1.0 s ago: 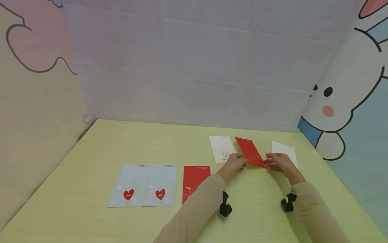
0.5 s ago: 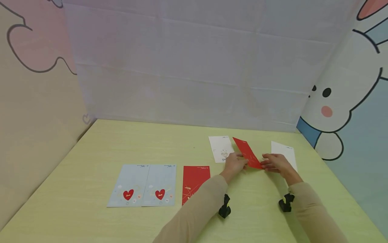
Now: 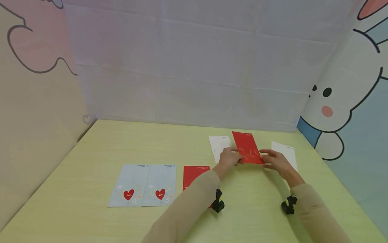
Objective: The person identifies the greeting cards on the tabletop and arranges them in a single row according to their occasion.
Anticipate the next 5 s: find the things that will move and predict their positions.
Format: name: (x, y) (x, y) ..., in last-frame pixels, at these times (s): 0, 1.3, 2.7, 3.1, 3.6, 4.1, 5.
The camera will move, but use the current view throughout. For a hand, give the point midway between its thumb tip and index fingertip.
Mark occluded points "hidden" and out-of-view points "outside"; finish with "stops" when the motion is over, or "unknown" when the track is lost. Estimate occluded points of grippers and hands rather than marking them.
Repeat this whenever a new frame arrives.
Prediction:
red greeting card with gold pattern: (248, 148) (234, 158) (228, 181) (225, 184) stops
left hand: (240, 153) (220, 155) (214, 183) stops
right hand: (260, 154) (244, 154) (238, 175) (237, 179) stops

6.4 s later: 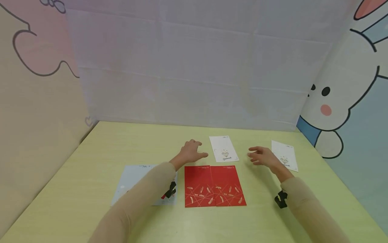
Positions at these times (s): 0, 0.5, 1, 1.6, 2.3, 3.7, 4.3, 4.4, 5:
white greeting card with gold heart: (224, 148) (224, 148) (224, 148) (224, 148) (225, 148) (237, 148) (250, 158) (253, 159) (263, 172)
left hand: (203, 150) (208, 149) (214, 149) (216, 151) (216, 151) (224, 146) (237, 155) (239, 157) (247, 174)
right hand: (248, 152) (246, 148) (241, 148) (238, 149) (235, 148) (247, 149) (258, 153) (260, 154) (269, 164)

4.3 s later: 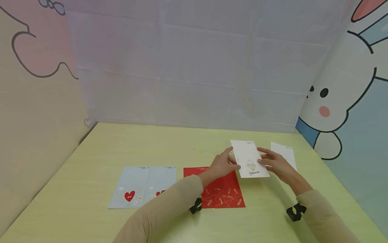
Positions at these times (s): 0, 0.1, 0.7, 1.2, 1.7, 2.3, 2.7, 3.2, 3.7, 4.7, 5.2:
white greeting card with gold heart: (249, 159) (252, 160) (262, 173) (264, 181) (264, 185) (263, 188) (263, 188) (262, 188) (262, 189) (265, 191) (265, 191)
left hand: (236, 157) (237, 158) (246, 175) (248, 185) (248, 191) (247, 193) (248, 193) (248, 194) (248, 194) (256, 157) (262, 159)
right hand: (257, 154) (259, 155) (268, 165) (270, 172) (270, 176) (269, 182) (269, 183) (269, 184) (269, 185) (297, 167) (305, 162)

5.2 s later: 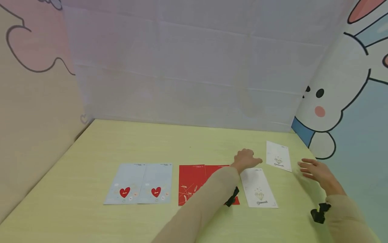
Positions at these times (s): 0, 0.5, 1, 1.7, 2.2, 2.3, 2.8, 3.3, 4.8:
white greeting card with gold heart: (278, 156) (278, 156) (279, 156) (279, 156) (277, 156) (277, 155) (274, 154) (277, 153) (288, 163)
left hand: (257, 158) (264, 161) (270, 163) (271, 164) (272, 164) (272, 165) (270, 166) (269, 166) (277, 165)
right hand: (300, 162) (296, 161) (293, 161) (293, 162) (292, 163) (292, 163) (290, 160) (289, 161) (296, 166)

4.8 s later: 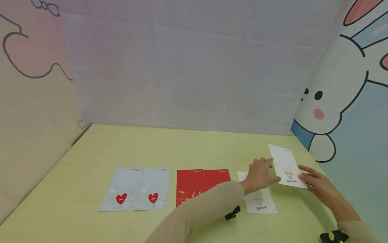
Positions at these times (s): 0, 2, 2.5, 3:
white greeting card with gold heart: (287, 166) (286, 189) (286, 192) (284, 193)
left hand: (276, 168) (273, 203) stops

